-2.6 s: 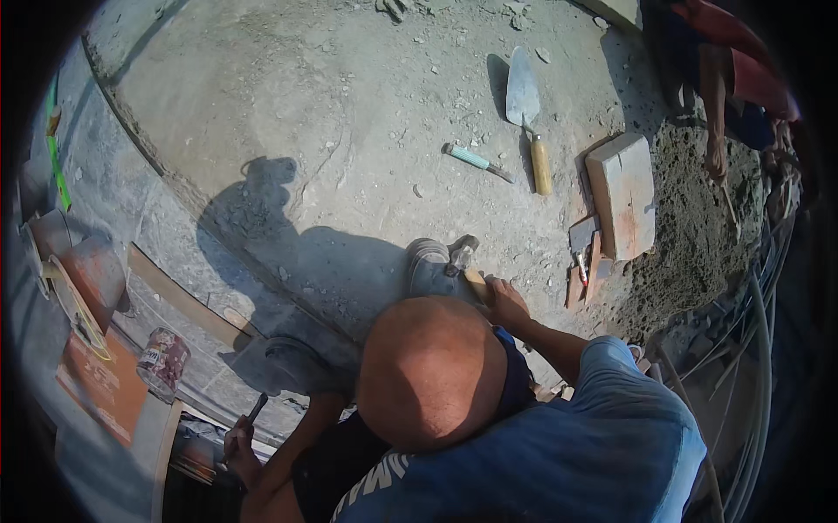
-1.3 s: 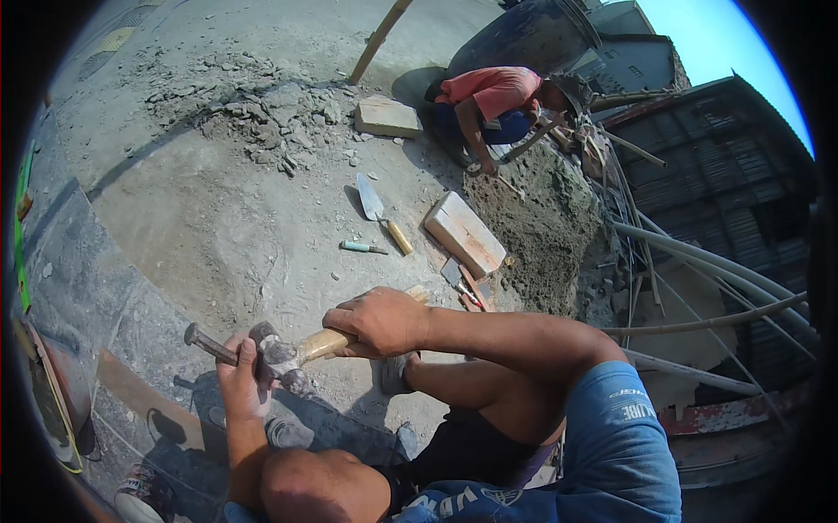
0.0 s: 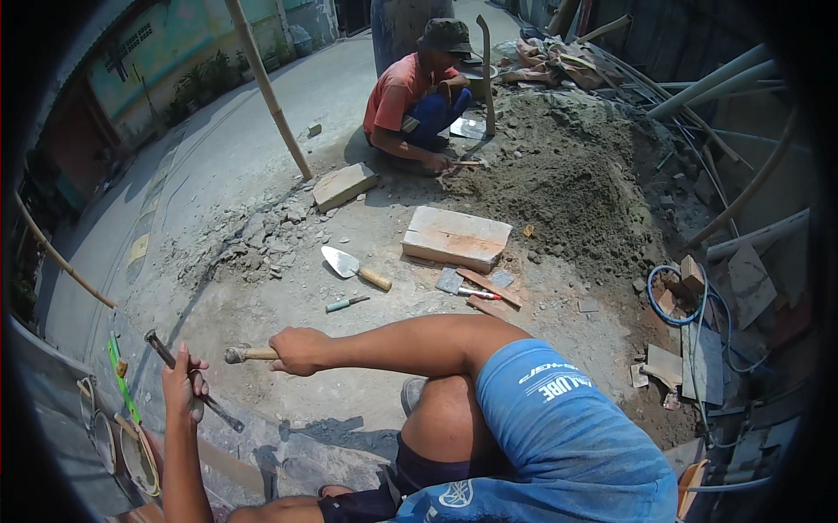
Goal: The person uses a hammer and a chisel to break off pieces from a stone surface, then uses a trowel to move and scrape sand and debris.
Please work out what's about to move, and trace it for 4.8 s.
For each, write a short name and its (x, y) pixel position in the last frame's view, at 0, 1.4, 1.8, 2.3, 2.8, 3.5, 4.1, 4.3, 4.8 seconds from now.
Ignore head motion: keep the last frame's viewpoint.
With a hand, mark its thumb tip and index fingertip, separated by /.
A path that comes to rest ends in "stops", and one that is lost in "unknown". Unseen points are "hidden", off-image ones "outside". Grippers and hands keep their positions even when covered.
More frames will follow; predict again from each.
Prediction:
ball-peen hammer with wooden handle: (266, 353) (349, 374) (314, 351) (344, 325) (351, 333) (388, 336) (362, 338) (370, 325) (363, 328)
steel chisel: (194, 383) (181, 458) (170, 427) (347, 416) (316, 398) (200, 368) (214, 377) (229, 377) (263, 399)
left hand: (179, 344)/(190, 361) (209, 470)/(190, 462) (179, 396)/(179, 406) (302, 388)/(329, 394) (278, 389)/(298, 373) (161, 373)/(163, 345) (175, 384)/(182, 353) (192, 379)/(202, 352) (235, 389)/(244, 370)
right hand: (275, 370)/(286, 356) (369, 385)/(361, 363) (329, 371)/(320, 352) (353, 349)/(354, 327) (359, 358)/(358, 338) (398, 356)/(401, 337) (370, 358)/(377, 336) (374, 344)/(381, 323) (370, 345)/(376, 324)

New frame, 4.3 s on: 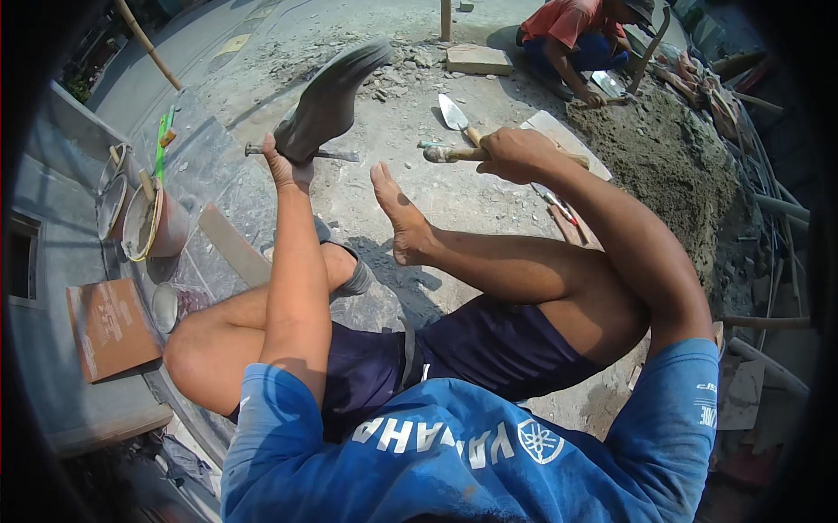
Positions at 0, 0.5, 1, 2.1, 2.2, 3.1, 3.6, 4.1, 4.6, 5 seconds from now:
ball-peen hammer with wooden handle: (484, 154) (475, 155) (464, 155) (488, 164) (487, 164) (498, 145) (429, 125) (425, 119) (412, 91) (403, 71)
steel chisel: (301, 152) (318, 192) (331, 212) (389, 233) (388, 233) (422, 261) (426, 256) (397, 199) (331, 153) (265, 110)
left hand: (262, 136)/(285, 119) (298, 168)/(314, 159) (315, 185)/(332, 179) (405, 236)/(397, 234) (406, 239)/(397, 237) (429, 248)/(428, 253) (436, 249)/(437, 258) (410, 183)/(409, 200) (306, 53)/(294, 77) (282, 66)/(269, 90)
right hand: (480, 172)/(493, 160) (475, 173)/(486, 160) (467, 174)/(472, 160) (491, 186)/(494, 171) (491, 186)/(493, 170) (497, 159)/(506, 147) (435, 134)/(446, 125) (433, 126)/(445, 115) unknown

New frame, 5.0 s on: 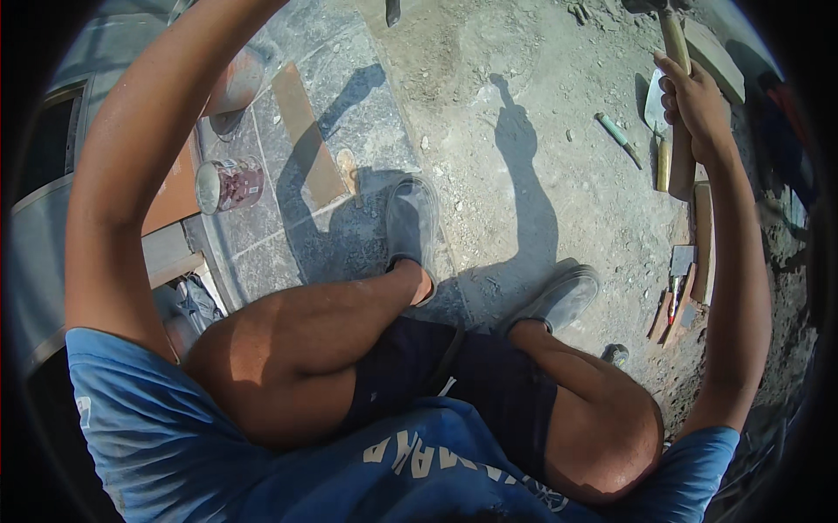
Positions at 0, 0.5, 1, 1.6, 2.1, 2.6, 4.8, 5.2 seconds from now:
ball-peen hammer with wooden handle: (677, 63) (657, 33) (598, 108) (588, 95) (597, 20) outside (508, 166) hidden
steel chisel: (393, 8) (491, 107) (488, 110) (480, 143) (465, 134) (471, 132) stops
left hand: outside (523, 113)/(500, 113) (524, 107)/(505, 116) (510, 142)/(495, 145) (496, 127)/(475, 139) (501, 121)/(480, 134) (501, 126)/(481, 137) (496, 120)/(476, 131)
right hand: (665, 66)/(671, 85) (640, 40)/(640, 49) (575, 117)/(581, 123) (558, 109)/(575, 112) (540, 71)/(568, 59) unknown

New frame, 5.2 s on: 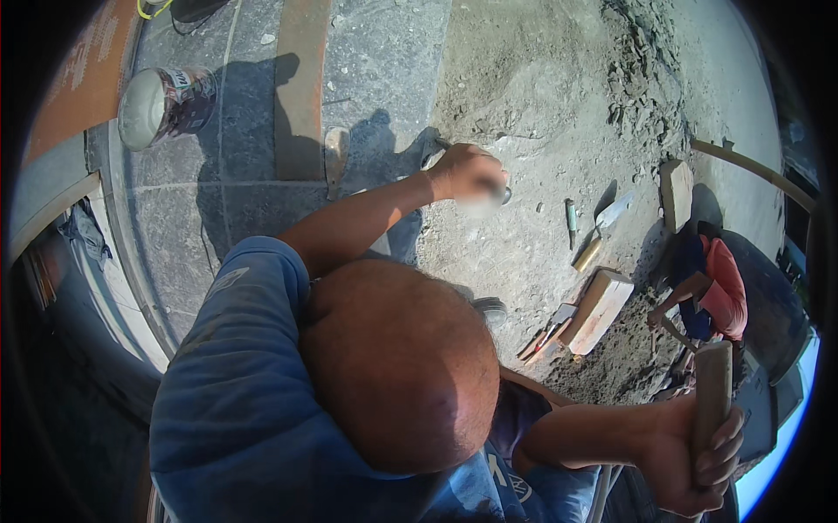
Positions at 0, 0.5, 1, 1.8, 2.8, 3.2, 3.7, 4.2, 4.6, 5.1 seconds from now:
ball-peen hammer with wooden handle: (711, 431) (729, 449) (709, 419) (511, 264) (502, 264) (662, 425) (681, 425) (578, 269) (628, 296) (631, 291)
steel chisel: (474, 174) (464, 172) (465, 172) (468, 171) (466, 168) (470, 169) (464, 171) (444, 184) (487, 179) (498, 156)
left hand: (500, 178)/(477, 177) (497, 179)/(471, 179) (498, 179)/(472, 178) (501, 177)/(476, 174) (500, 180)/(473, 177) (496, 178)/(472, 177) (492, 179)/(468, 178) (469, 209)/(454, 197) (517, 208)/(494, 197) (524, 171)/(511, 163)
right hand: (717, 455)/(689, 446) (734, 479)/(709, 473) (728, 416)/(701, 422) (499, 272)/(499, 285) (469, 281)/(474, 293) (690, 453)/(663, 441) (711, 457)/(680, 453) (534, 269)/(534, 280) (580, 282)/(579, 292) (587, 279)/(586, 286)

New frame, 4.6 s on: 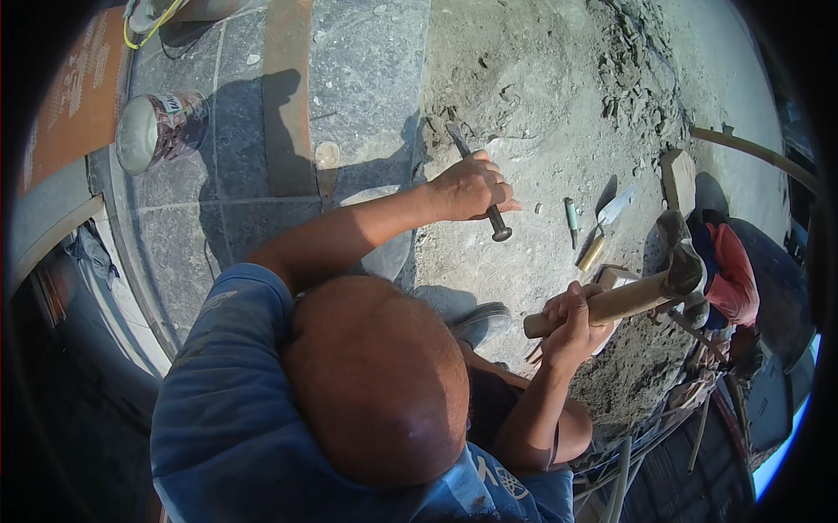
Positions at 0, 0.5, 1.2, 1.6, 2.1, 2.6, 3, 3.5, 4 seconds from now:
ball-peen hammer with wooden handle: (628, 298) (631, 293) (666, 267) (522, 236) (511, 238) (531, 234) (700, 342) (698, 341) (692, 330)
steel chisel: (479, 183) (488, 159) (466, 147) (466, 142) (468, 142) (472, 143) (464, 138) stops
left hand: (511, 211)/(488, 202) (516, 173)/(502, 165) (494, 163)/(479, 153) (499, 157)/(481, 154) (503, 156)/(484, 153) (500, 159)/(481, 153) (497, 149)/(476, 146) stops
right hand: (576, 285)/(577, 296) (583, 282)/(583, 289) (632, 267)/(628, 249) (498, 244)/(499, 254) (481, 247)/(482, 257) (517, 243)/(511, 254) (737, 384)/(720, 375) (731, 356)/(710, 359) (728, 329)/(707, 337)

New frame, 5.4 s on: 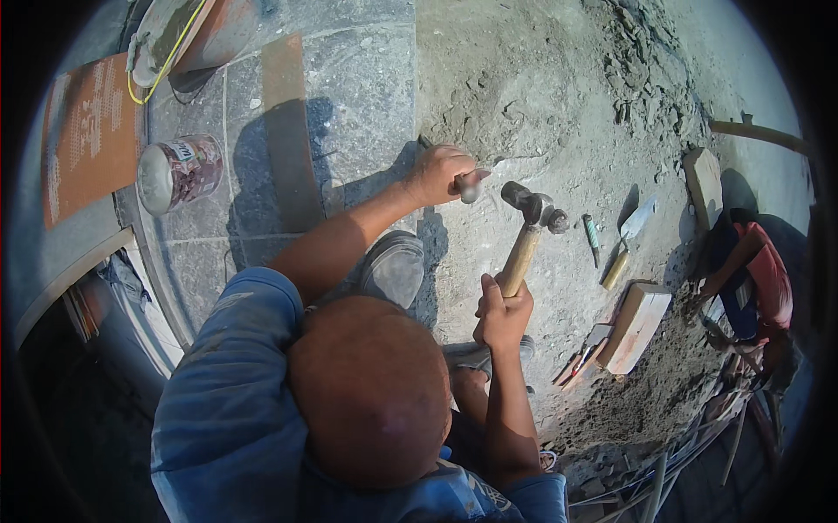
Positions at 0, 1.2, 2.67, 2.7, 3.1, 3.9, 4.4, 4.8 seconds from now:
ball-peen hammer with wooden handle: (521, 252) (646, 262) (578, 299) (577, 300) (587, 305) (583, 283) (558, 252) (569, 255)
steel chisel: (448, 171) (441, 168) (438, 174) (438, 172) (440, 170) (464, 170) (473, 143) (474, 106)
left hand: (483, 169)/(459, 169) (474, 165)/(448, 167) (466, 199)/(446, 198) (462, 196)/(444, 198) (462, 203)/(446, 200) (491, 188)/(470, 180) (493, 159)/(476, 156) (496, 115)/(470, 119)
right hand: (487, 269)/(491, 279) (582, 254)/(583, 268) (534, 307)/(534, 319) (533, 309)/(534, 320) (545, 308)/(543, 318) (541, 287)/(540, 299) (530, 277)/(534, 285) (542, 278)/(543, 278)

